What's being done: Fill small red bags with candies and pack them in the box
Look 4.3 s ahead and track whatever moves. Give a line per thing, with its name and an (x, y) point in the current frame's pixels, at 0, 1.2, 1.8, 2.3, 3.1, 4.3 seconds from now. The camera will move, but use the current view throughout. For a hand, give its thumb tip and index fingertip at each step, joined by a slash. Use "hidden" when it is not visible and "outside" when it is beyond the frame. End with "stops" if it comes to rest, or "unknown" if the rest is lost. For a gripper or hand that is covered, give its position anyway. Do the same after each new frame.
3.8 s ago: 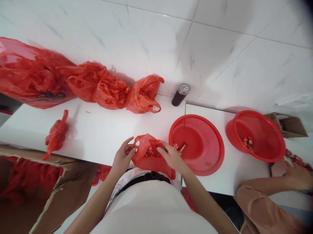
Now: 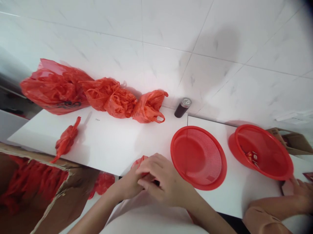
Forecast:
small red plastic bag: (141, 163) (151, 166) (153, 153) (146, 167) (149, 177) (156, 160)
left hand: (156, 173)/(159, 175) (144, 160)/(152, 155) (133, 165)/(141, 165) (133, 155)/(141, 157) (137, 168)/(142, 169) (133, 161)/(134, 149)
right hand: (145, 178)/(140, 176) (160, 152)/(161, 162) (177, 140)/(177, 146) (156, 152)/(161, 157) (160, 164)/(166, 170) (160, 153)/(166, 160)

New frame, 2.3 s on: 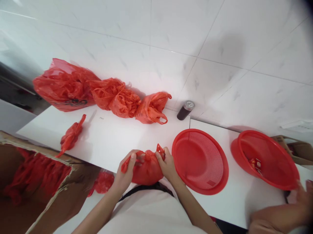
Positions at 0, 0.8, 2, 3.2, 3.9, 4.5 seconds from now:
small red plastic bag: (147, 168) (149, 178) (158, 161) (51, 135) stops
red bag stuffed with plastic bags: (153, 109) (153, 109) (153, 109) (153, 109) (155, 128) (163, 134)
bunch of crumpled red bags: hidden hidden hidden hidden (157, 119) (164, 130)
left hand: (136, 153)/(143, 156) (138, 167)/(143, 168) (135, 160)/(137, 148) (89, 131)/(89, 131) (137, 132)/(135, 134) (152, 134)/(151, 136)
right hand: (158, 152)/(163, 157) (161, 164)/(167, 171) (162, 153)/(168, 160) (164, 140)/(167, 138) (162, 148)/(160, 148) (157, 137)/(159, 129)

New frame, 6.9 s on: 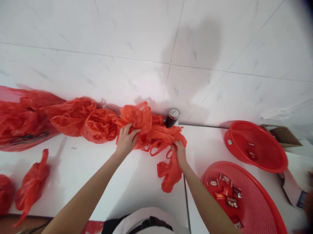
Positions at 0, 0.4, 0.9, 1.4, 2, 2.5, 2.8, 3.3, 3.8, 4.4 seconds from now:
red plastic basket: (242, 201) (242, 201) (242, 201) (242, 201) (242, 201) (242, 201) (242, 201) (241, 212) (204, 170) (204, 170)
red bag stuffed with plastic bags: (160, 136) (155, 119) stops
small red plastic bag: (170, 172) (156, 157) (156, 153) (140, 190) (139, 193) (142, 190) (153, 176) (155, 201) (157, 196) (157, 192)
handful of wrapped candies: hidden hidden hidden hidden hidden hidden hidden (229, 195) (229, 195) (193, 166)
left hand: (137, 140)/(142, 135) (137, 129)/(136, 120) (138, 129)/(139, 123) (131, 190)/(136, 184) (102, 187)/(104, 183) (119, 190)/(126, 185) (113, 191)/(125, 181) (127, 204)/(132, 182) (129, 200)/(137, 176) (133, 193)/(136, 177)
right hand: (176, 145)/(172, 143) (149, 130)/(147, 122) (158, 127)/(157, 125) (146, 204)/(144, 194) (156, 199)/(156, 193) (155, 205)/(155, 183) (173, 188)/(175, 187) (203, 202)/(207, 194) (189, 157)/(198, 149) (192, 167)/(192, 164)

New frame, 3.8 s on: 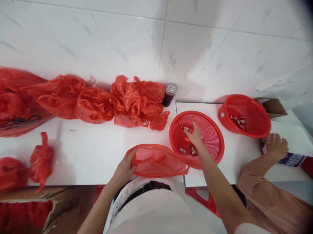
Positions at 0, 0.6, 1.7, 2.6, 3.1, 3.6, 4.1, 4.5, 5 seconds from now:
handful of wrapped candies: (188, 138) (188, 137) (146, 162) stops
small red-and-white wrapped candies: (186, 129) (186, 129) (182, 133) (175, 134) (147, 168) stops
handful of wrapped candies: (188, 151) (188, 151) (188, 151) (188, 151) (188, 151) (186, 152) (183, 154) (186, 148) (177, 153)
left hand: (132, 166)/(137, 148) (135, 161)/(136, 149) (136, 164)/(136, 150) (134, 163)/(134, 150) (134, 165)/(134, 151) (133, 167)/(128, 155) (133, 164)/(129, 155) (130, 164)/(126, 158) (132, 163)/(133, 160)
right hand: (184, 130)/(193, 122) (186, 138)/(187, 136) (176, 141)/(175, 139) (176, 139)/(174, 139) (173, 152)/(169, 150) (183, 151)/(184, 147) (184, 153)/(184, 151) (185, 149)/(187, 147) (174, 153)/(179, 152)

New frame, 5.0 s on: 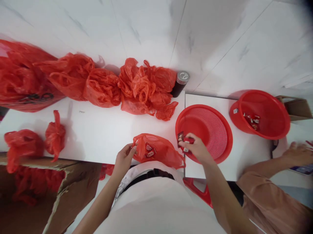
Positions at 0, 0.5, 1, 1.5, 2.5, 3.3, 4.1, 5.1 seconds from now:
small red plastic bag: (156, 150) (153, 149) (153, 149) (151, 149) (148, 154) (140, 164) (145, 161) (144, 166)
handful of wrapped candies: (183, 142) (157, 150) (161, 150) (152, 150) hidden hidden hidden hidden
left hand: (136, 147)/(138, 145) (134, 146)/(135, 142) (133, 146)/(134, 142) (131, 148)/(133, 145) (110, 171)/(116, 162) (142, 158)/(148, 165) (141, 155)/(148, 153) (136, 159)/(140, 164)
right hand: (179, 143)/(184, 142) (157, 151)/(160, 152) (163, 145)/(158, 145) (167, 151)/(165, 143) (186, 152)/(179, 151) (153, 178)/(152, 180) (154, 149)/(151, 156) (155, 144)/(154, 150)

